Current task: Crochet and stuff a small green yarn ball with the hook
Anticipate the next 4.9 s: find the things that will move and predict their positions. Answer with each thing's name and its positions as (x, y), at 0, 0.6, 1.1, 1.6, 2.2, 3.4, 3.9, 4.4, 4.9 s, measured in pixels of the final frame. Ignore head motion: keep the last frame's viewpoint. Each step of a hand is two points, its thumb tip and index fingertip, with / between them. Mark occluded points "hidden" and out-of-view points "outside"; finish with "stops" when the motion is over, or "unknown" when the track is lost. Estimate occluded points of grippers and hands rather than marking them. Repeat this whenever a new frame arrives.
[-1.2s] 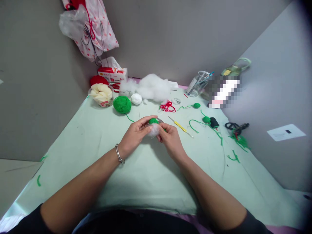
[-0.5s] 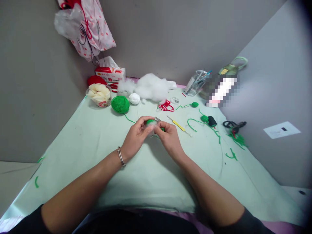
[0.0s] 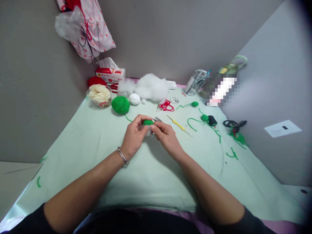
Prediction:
small wad of white stuffing: (149, 131) (150, 130) (152, 129) (148, 129) (152, 131) hidden (148, 126) (150, 125) (153, 125)
left hand: (152, 126)/(152, 121) (152, 124)/(153, 118) (155, 125)/(154, 119) (151, 123)/(149, 120) (154, 124)/(156, 118) (151, 125)/(147, 123) (149, 119)/(149, 121) (150, 125)/(146, 122) (155, 124)/(149, 121)
right hand: (150, 125)/(156, 136) (152, 126)/(158, 134) (152, 123)/(159, 133) (151, 124)/(152, 136) (153, 124)/(159, 133) (149, 129)/(148, 137) (150, 126)/(153, 133) (148, 131)/(147, 138) (152, 121)/(155, 130)

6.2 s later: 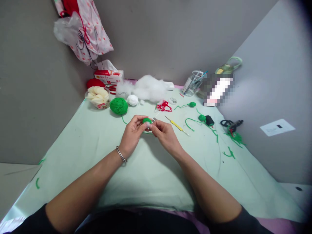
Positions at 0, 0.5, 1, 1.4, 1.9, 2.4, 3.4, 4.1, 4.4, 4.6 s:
small green crocheted ball: (147, 122) (146, 123) (147, 122) (149, 121) (147, 122) (145, 123) (140, 121) (143, 122) (145, 125) (144, 125)
small wad of white stuffing: (148, 126) (147, 126) (145, 126) (149, 124) (148, 126) (145, 125) (141, 125) (145, 125) hidden hidden
yellow crochet hook: (177, 125) (177, 125) (177, 125) (177, 125) (177, 125) (177, 125) (160, 126) (162, 141) (150, 133) (149, 134)
left hand: (151, 122)/(149, 119) (150, 123)/(148, 119) (145, 120)/(148, 120) (151, 123)/(152, 118) (149, 124)/(151, 119) (149, 124)/(149, 120) (144, 121)/(146, 119) (148, 123)/(149, 118) stops
right hand: (149, 124)/(154, 133) (146, 130)/(150, 135) (147, 124)/(150, 134) (148, 123)/(153, 133) (147, 124)/(148, 134) (144, 132)/(142, 136) (157, 124)/(153, 123) (150, 129)/(147, 132) (147, 132)/(145, 138) (147, 137)/(143, 139)

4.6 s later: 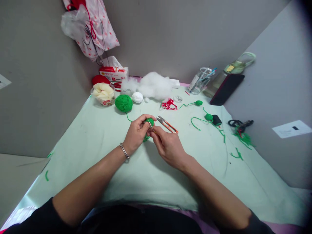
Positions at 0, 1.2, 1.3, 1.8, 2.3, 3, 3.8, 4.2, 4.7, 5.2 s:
small green crocheted ball: (150, 123) (150, 122) (152, 123) (157, 122) (151, 122) (150, 121) (140, 113) (151, 118) (153, 121) (154, 123)
small wad of white stuffing: hidden hidden hidden hidden (153, 126) (152, 125) (141, 116) (152, 121) (154, 123) hidden
yellow crochet hook: (155, 132) (165, 126) (163, 129) (166, 125) (166, 134) (170, 141) (167, 162) (167, 129) (167, 141) (170, 129)
left hand: (153, 122)/(156, 121) (153, 122)/(152, 116) (155, 123)/(153, 119) (159, 123)/(160, 118) (154, 122)/(153, 119) (153, 123)/(155, 116) (142, 113)/(143, 109) (153, 120)/(153, 113) (155, 122)/(153, 117) (159, 124)/(159, 121)
right hand: (153, 135)/(149, 137) (155, 125)/(158, 119) (153, 127)/(157, 124) (157, 122)/(163, 125) (161, 119)/(158, 126) (157, 127)/(151, 132) (147, 145)/(140, 152) (157, 120)/(158, 121) (157, 123)/(159, 130) (156, 125)/(161, 130)

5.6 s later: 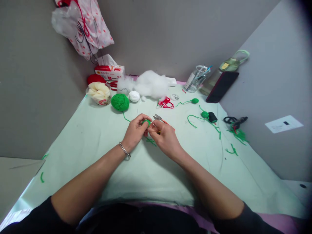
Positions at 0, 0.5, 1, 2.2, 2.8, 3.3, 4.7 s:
small green crocheted ball: (147, 123) (149, 123) (147, 122) (149, 127) (150, 127) (151, 128) (90, 100)
yellow crochet hook: (161, 133) (163, 129) (164, 129) (166, 134) (166, 127) (166, 127) (185, 119)
left hand: (150, 124)/(151, 123) (154, 123)/(153, 120) (151, 122)/(148, 119) (154, 128)/(153, 127) (153, 126)/(157, 127) (157, 128)/(158, 129) (95, 97)/(90, 99)
right hand: (149, 129)/(150, 135) (152, 126)/(155, 131) (152, 124)/(153, 133) (153, 126)/(155, 131) (152, 127)/(156, 129) (153, 126)/(157, 131) (175, 110)/(176, 110)

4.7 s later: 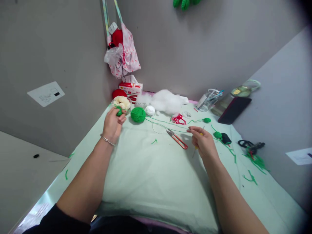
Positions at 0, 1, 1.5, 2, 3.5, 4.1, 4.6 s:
small green crocheted ball: (119, 111) (155, 130) (158, 133) (163, 139) (159, 136) (162, 139) (164, 140)
yellow crochet hook: (200, 138) (186, 151) (201, 139) (204, 133) (195, 137) (198, 136) (196, 138)
left hand: (123, 109)/(119, 110) (158, 128)/(161, 129) (163, 133)/(162, 135) (167, 139)/(167, 142) (162, 135)/(162, 138) (166, 138)/(166, 142) (168, 139)/(168, 143)
right hand: (191, 127)/(190, 128) (171, 157)/(173, 161) (210, 122)/(192, 131) (197, 131)/(197, 129) (191, 136)/(189, 134) (193, 133)/(191, 128) (190, 136)/(188, 132)

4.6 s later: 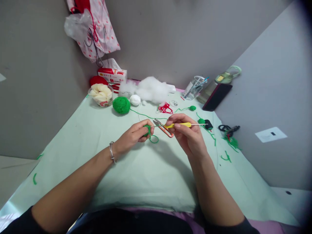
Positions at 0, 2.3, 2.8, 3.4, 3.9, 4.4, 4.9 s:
small green crocheted ball: (147, 131) (167, 130) (170, 129) (177, 116) (173, 116) (167, 116) (163, 112)
small wad of white stuffing: hidden (166, 127) (168, 126) (177, 114) (173, 114) (167, 113) hidden
yellow crochet hook: (178, 125) (183, 124) (186, 123) (193, 113) (191, 116) (186, 117) (184, 117)
right hand: (173, 124)/(171, 120) (171, 122)/(167, 121) (174, 120)/(170, 119) (182, 109)/(178, 109) (177, 113)/(173, 110) (173, 111)/(169, 107) (171, 111)/(170, 106)

